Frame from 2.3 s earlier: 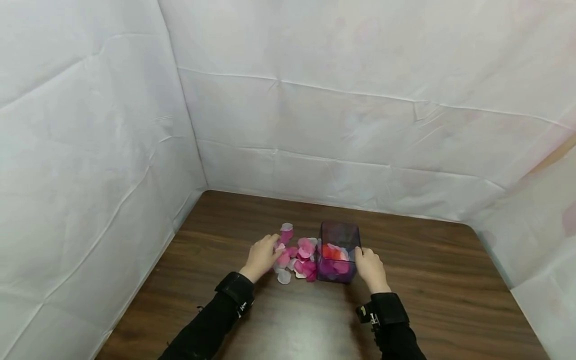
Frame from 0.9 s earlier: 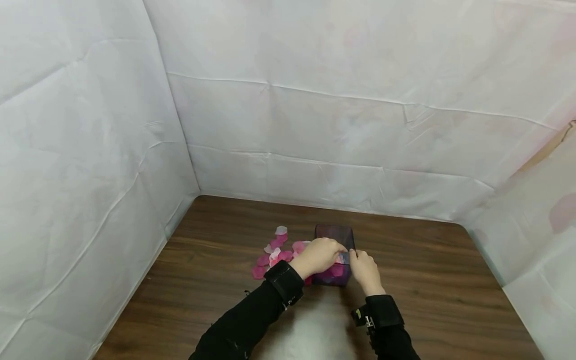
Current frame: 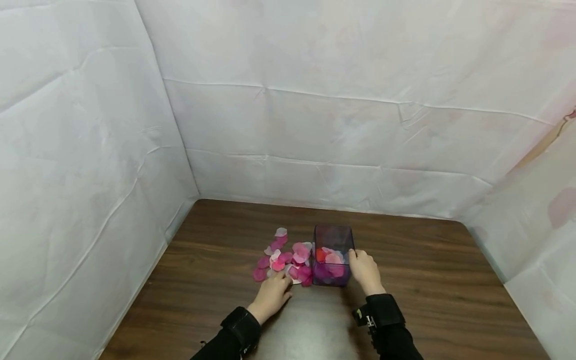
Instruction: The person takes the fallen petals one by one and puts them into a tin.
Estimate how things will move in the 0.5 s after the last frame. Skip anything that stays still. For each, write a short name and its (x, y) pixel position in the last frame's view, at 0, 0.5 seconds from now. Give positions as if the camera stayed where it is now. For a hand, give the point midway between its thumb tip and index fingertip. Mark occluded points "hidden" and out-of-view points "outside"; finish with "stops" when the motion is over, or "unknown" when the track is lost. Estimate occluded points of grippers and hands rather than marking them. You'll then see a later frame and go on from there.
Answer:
left hand: (289, 292) (298, 268)

